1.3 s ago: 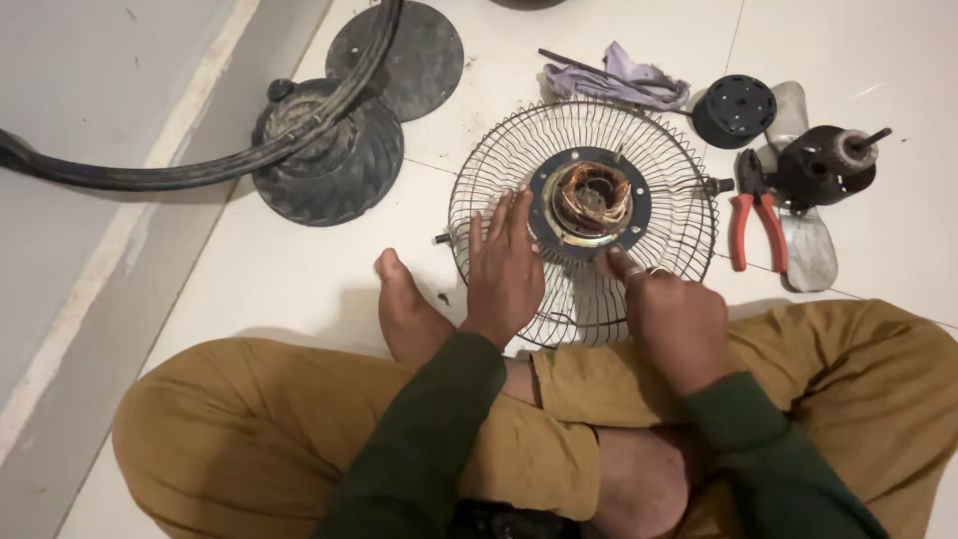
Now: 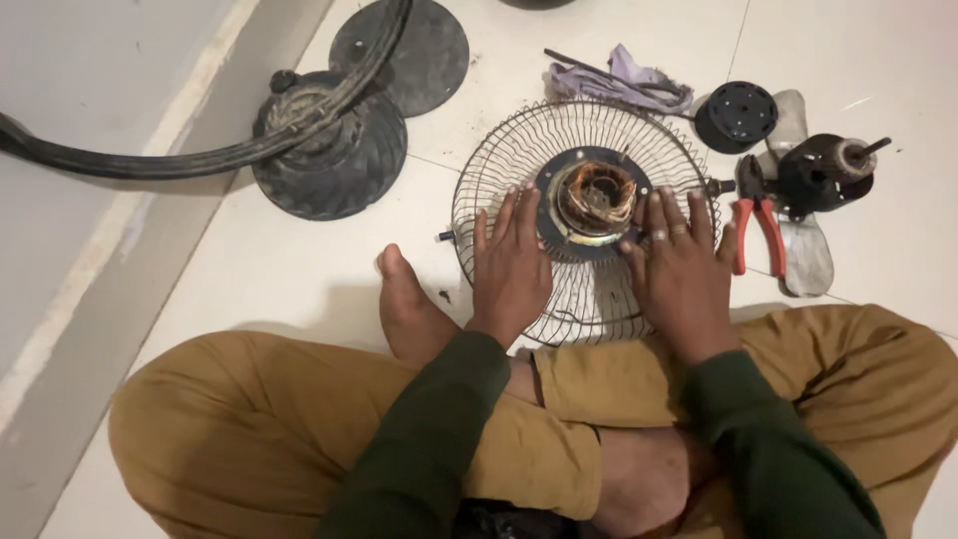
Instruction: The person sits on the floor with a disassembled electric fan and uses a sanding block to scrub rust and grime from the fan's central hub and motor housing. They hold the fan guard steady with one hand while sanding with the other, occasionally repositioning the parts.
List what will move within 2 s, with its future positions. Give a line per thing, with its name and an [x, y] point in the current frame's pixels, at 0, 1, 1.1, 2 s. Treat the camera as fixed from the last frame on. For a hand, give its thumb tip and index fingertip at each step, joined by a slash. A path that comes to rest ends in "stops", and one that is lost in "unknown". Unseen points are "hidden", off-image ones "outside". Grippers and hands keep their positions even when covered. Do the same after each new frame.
small metal screw: hidden [665, 184] [654, 165] [639, 177]
right hand: [627, 245]/[654, 196] [684, 190]/[678, 176] [673, 173]/[659, 162] [665, 193]/[647, 176]

